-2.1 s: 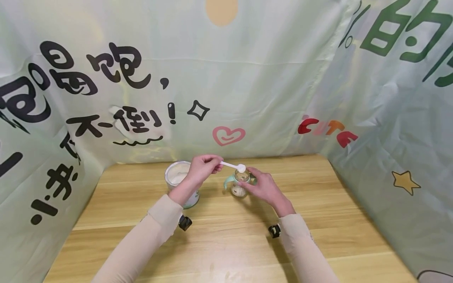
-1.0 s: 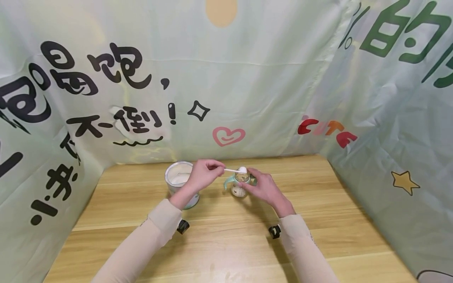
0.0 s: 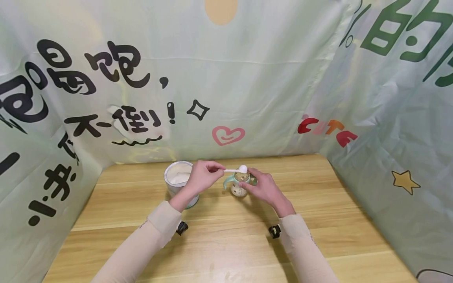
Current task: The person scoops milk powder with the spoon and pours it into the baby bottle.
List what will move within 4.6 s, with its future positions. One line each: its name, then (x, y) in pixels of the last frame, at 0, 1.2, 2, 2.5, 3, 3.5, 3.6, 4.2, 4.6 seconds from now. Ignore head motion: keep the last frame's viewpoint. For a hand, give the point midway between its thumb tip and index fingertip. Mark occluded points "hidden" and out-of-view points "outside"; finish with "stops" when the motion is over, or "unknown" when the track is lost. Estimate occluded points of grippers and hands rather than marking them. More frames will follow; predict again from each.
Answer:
small white plastic measuring spoon: (235, 171) (234, 168) (228, 160) (220, 158) (202, 154) (188, 155) (186, 156) (176, 162) (170, 166)
left hand: (227, 171) (227, 169) (220, 159) (210, 154) (190, 152) (175, 154) (173, 155) (162, 161) (157, 166)
right hand: (246, 176) (247, 176) (246, 174) (242, 171) (231, 168) (221, 169) (219, 170) (206, 172) (199, 173)

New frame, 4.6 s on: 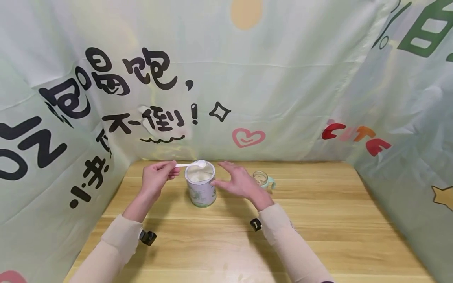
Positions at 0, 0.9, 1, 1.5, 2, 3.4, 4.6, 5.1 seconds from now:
small white plastic measuring spoon: (191, 164) (193, 172) (194, 172) (193, 174) (196, 178) (195, 176) (191, 172) (192, 171)
left hand: (179, 163) (186, 169) (187, 170) (192, 174) (195, 178) (196, 176) (183, 164) (182, 165)

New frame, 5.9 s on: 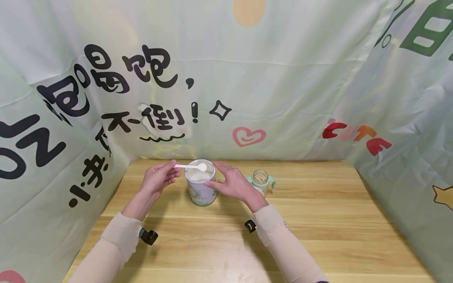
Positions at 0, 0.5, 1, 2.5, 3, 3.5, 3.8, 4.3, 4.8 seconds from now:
small white plastic measuring spoon: (192, 167) (192, 165) (193, 164) (213, 159) (221, 157) (228, 158) (233, 159) (241, 161) (248, 163)
left hand: (181, 163) (181, 162) (183, 161) (201, 155) (210, 153) (216, 153) (223, 154) (232, 155) (240, 158)
right hand: (212, 172) (212, 173) (214, 172) (236, 165) (245, 164) (253, 165) (257, 166) (261, 168) (265, 172)

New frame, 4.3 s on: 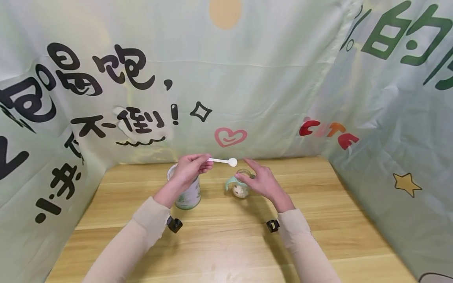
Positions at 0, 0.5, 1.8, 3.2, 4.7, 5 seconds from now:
small white plastic measuring spoon: (224, 161) (231, 163) (237, 169) (237, 171) (220, 157) (213, 156)
left hand: (214, 156) (222, 158) (230, 169) (230, 174) (209, 153) (203, 152)
right hand: (244, 167) (247, 171) (248, 177) unknown

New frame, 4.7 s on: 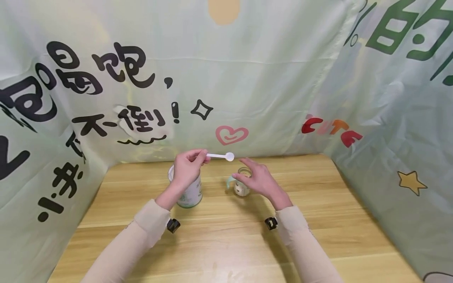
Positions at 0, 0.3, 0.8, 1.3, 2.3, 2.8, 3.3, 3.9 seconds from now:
small white plastic measuring spoon: (221, 156) (214, 154) (197, 154) (186, 158) (170, 166) (173, 171) (176, 172) (178, 174)
left hand: (210, 151) (204, 150) (186, 150) (174, 154) (158, 163) (164, 170) (169, 171) (176, 175)
right hand: (240, 167) (235, 167) (223, 167) (214, 169) (200, 172) stops

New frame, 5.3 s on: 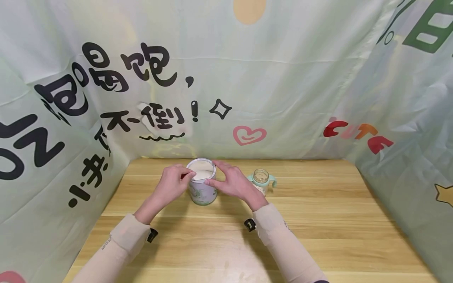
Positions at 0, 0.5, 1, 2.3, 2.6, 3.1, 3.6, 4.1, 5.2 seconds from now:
small white plastic measuring spoon: (196, 175) (196, 175) (192, 168) (192, 166) (193, 163) (201, 159) (211, 158) (221, 160) (244, 164)
left hand: (198, 175) (198, 174) (192, 167) (180, 160) (180, 157) (189, 154) (199, 153) (209, 153) (235, 157)
right hand: (212, 171) (212, 171) (212, 171) (212, 171) (215, 170) (225, 167) (237, 166) (245, 166) (262, 170)

